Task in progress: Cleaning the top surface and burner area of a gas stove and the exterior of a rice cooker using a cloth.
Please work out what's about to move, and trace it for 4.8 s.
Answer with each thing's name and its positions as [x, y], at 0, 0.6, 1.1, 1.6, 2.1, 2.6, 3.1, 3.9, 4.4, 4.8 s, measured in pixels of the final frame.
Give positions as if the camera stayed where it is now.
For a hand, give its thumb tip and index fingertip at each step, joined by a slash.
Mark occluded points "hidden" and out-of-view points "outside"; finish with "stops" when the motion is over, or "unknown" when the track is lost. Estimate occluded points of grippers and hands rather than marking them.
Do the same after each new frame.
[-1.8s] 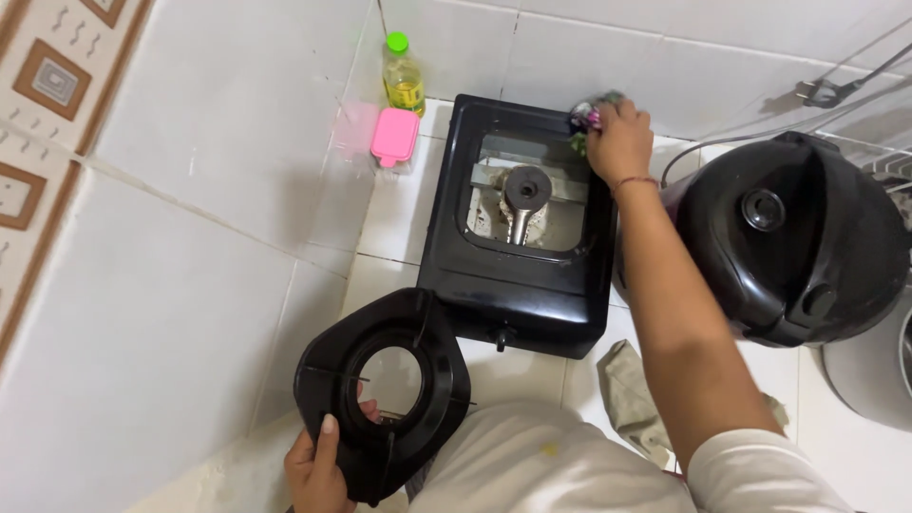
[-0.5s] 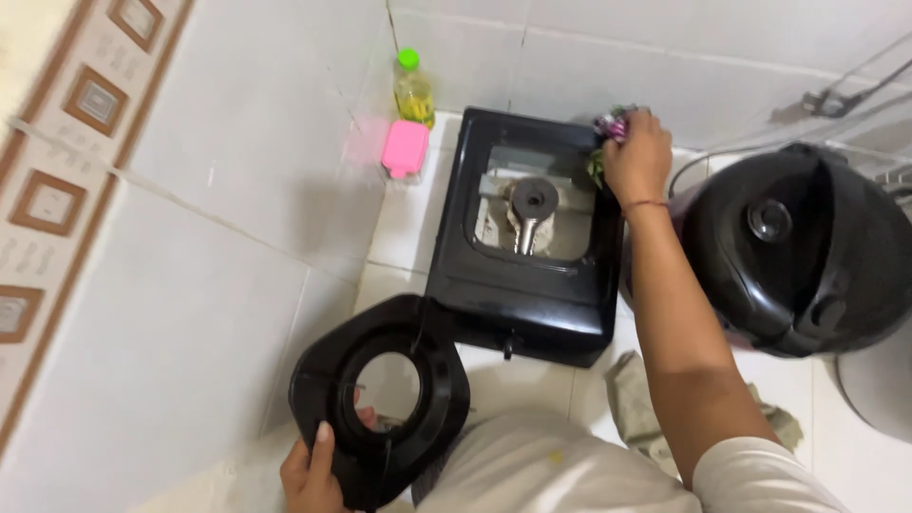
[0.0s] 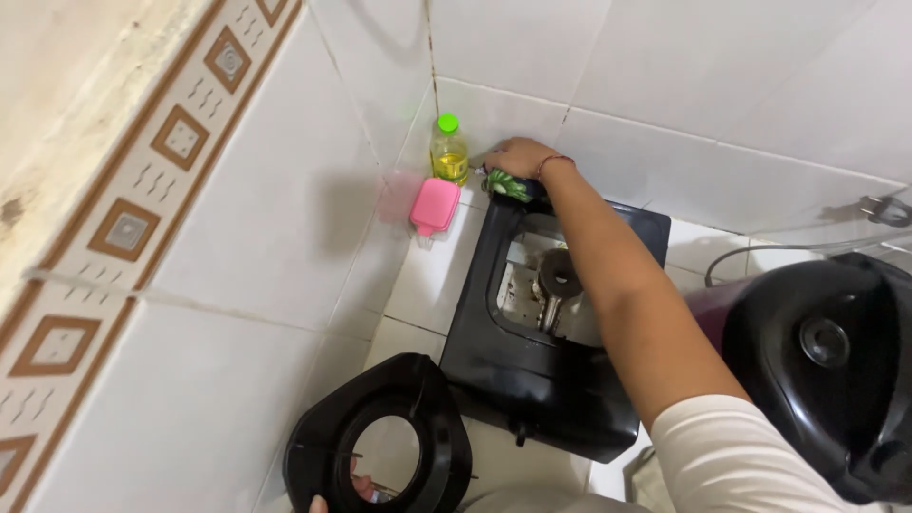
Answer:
black stove pan support: [393, 463] [383, 462] [392, 476] outside outside outside outside outside outside outside
dark floral cloth: [506, 184] [641, 239] [642, 356] [474, 365] [443, 383] [450, 390] [510, 454] [544, 452] [494, 454] [544, 422]
right hand: [490, 165]/[492, 162] [642, 213]/[660, 221] [618, 361]/[639, 350] [472, 408]/[460, 373] [445, 419]/[426, 400] [479, 420]/[450, 407] [535, 478]/[505, 468] [558, 473]/[529, 460] [496, 482]/[481, 456] [556, 449]/[542, 421]

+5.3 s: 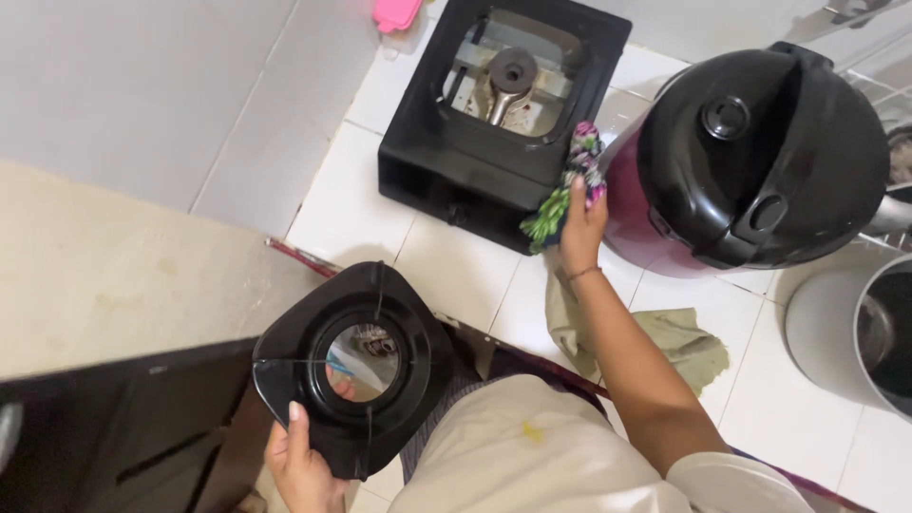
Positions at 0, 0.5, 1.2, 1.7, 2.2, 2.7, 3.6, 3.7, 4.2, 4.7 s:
black stove pan support: [356, 366] [359, 278] [350, 220] [347, 231] [358, 219] [357, 212] [337, 206] [332, 212] [319, 220] [332, 226]
dark floral cloth: [570, 188] [586, 184] [577, 205] [597, 150] [604, 133] [617, 106] [564, 144] [522, 149] [460, 146] [460, 148]
left hand: [292, 403]/[310, 374] [284, 295]/[306, 271] [279, 217]/[300, 207] [268, 224]/[297, 222] [287, 204]/[308, 204] [283, 202]/[307, 201] [262, 211]/[291, 200] [255, 219]/[285, 207] [240, 240]/[272, 222] [253, 238]/[284, 223]
right hand: [573, 189]/[576, 177] [594, 178]/[585, 171] [586, 199]/[596, 187] [604, 145]/[594, 145] [609, 129]/[616, 115] [629, 91]/[618, 91] [532, 174]/[541, 150] [498, 171]/[499, 144] [455, 181]/[441, 159] [445, 180]/[437, 155]

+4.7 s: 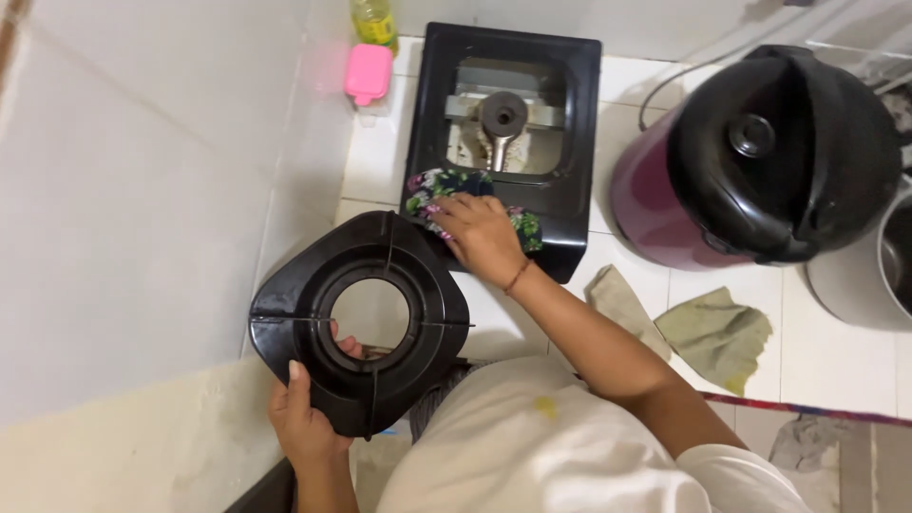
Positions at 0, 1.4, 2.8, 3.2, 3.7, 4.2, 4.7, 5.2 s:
black stove pan support: [363, 322] [362, 297] [512, 127] [513, 115] stops
dark floral cloth: [463, 201] [494, 230] [515, 313] [515, 313] [515, 313] [515, 313] [515, 313] [432, 313]
left hand: [292, 362]/[314, 332] [290, 337]/[312, 305] [455, 120]/[432, 100] [461, 102]/[439, 84] [459, 102]/[437, 79] [464, 113]/[449, 99] [441, 192]/[427, 165] [322, 352]/[309, 333]
right hand: [457, 237]/[444, 216] [467, 267]/[451, 249] [573, 161]/[576, 149] [570, 146]/[594, 126] [567, 142]/[593, 120] [570, 152]/[583, 143] [535, 254]/[541, 241] [454, 324]/[427, 311]

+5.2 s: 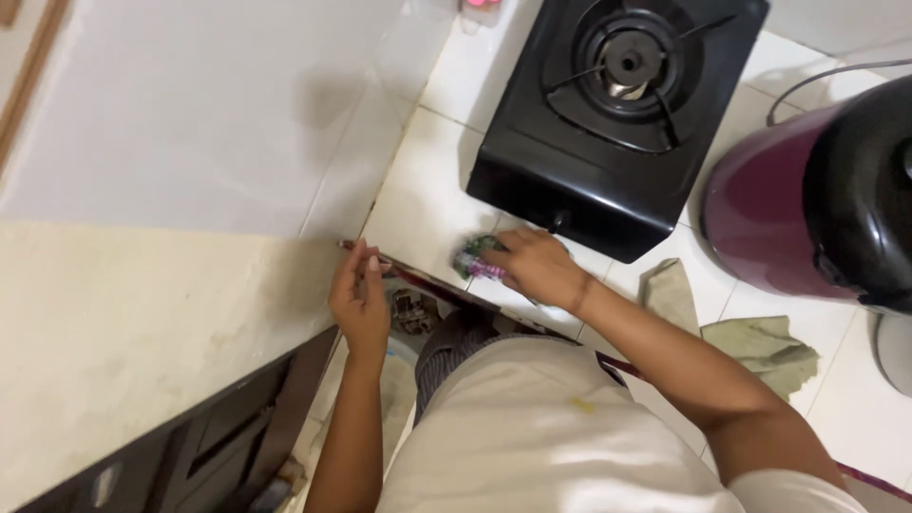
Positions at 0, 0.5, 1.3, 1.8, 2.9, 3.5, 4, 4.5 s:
dark floral cloth: [487, 259] [526, 276] [542, 284] [619, 317] [650, 283] stops
olive green rag: [762, 353] [762, 353] [762, 353] [762, 353] [762, 353] [763, 380] outside outside
left hand: [374, 261]/[366, 239] [384, 276]/[377, 256] [531, 297]/[506, 265] [607, 325]/[588, 281] [830, 337]/[843, 312] outside outside outside
right hand: [505, 277]/[483, 256] [540, 306]/[530, 302] [552, 324]/[543, 300] [640, 336]/[639, 313] [695, 367]/[718, 343] [769, 395]/[768, 386] outside outside

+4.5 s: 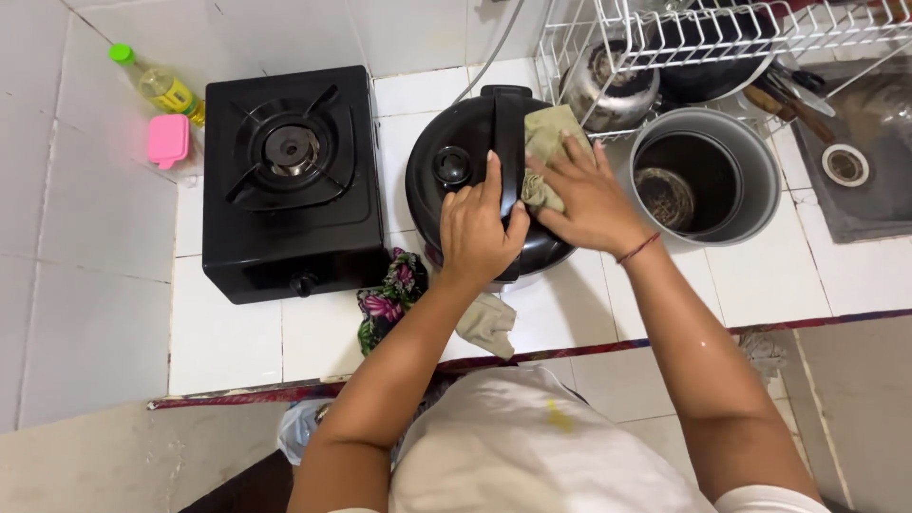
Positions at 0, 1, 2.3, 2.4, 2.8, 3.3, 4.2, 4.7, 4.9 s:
olive green rag: [553, 152] [575, 204] [546, 165] [542, 179] [560, 247] [587, 184] [616, 214] [569, 212] [562, 157]
left hand: [520, 206]/[491, 154] [533, 205]/[495, 151] [524, 194]/[495, 152] [518, 192]/[492, 152] [539, 205]/[495, 151] [535, 201]/[495, 151] [542, 213]/[513, 153] stops
right hand: [544, 216]/[531, 161] [553, 256]/[556, 213] [531, 204]/[523, 176] [538, 222]/[525, 190] [536, 276]/[562, 236] [581, 201]/[597, 177] [601, 222]/[603, 198] [550, 252]/[553, 218] [555, 191]/[551, 152]

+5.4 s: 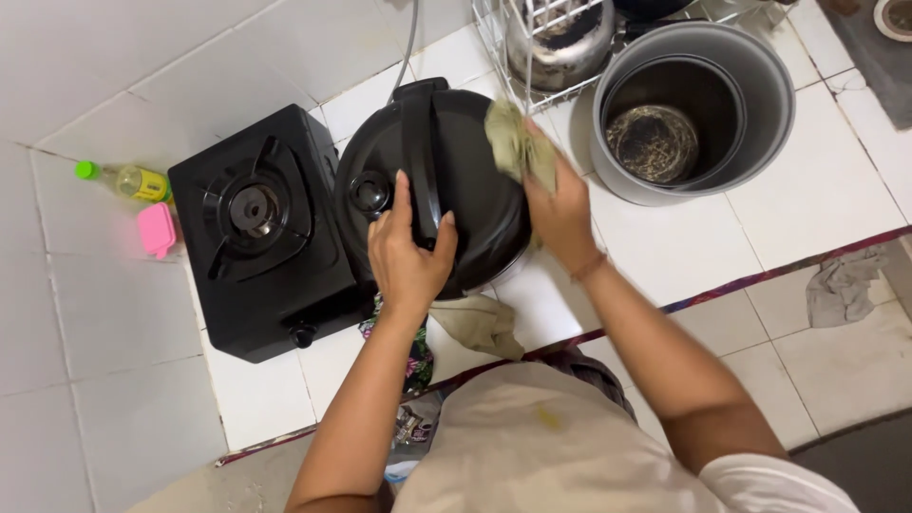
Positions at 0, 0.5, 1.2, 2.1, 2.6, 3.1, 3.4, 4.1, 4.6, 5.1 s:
olive green rag: [519, 144] [511, 117] [537, 126] [511, 118] [522, 146] [553, 180] [533, 147] [543, 262] [554, 263] [577, 192]
black and maroon rice cooker: [436, 191] [445, 195] [446, 200] [446, 212] [443, 217] [439, 203] [441, 202] [453, 196] stops
left hand: [449, 220]/[402, 173] [456, 231]/[416, 169] [445, 237]/[419, 166] [446, 225]/[422, 162] [448, 232]/[422, 168] [444, 225]/[419, 163] [457, 225]/[431, 162] [460, 227]/[433, 166] stops
right hand: [526, 173]/[530, 128] [520, 118]/[508, 100] [548, 138]/[528, 138] [508, 117]/[493, 133] [526, 151]/[514, 151] [550, 197]/[543, 191] [538, 174]/[530, 143] [524, 281]/[527, 267] [537, 278]/[533, 273] [577, 204]/[563, 195]

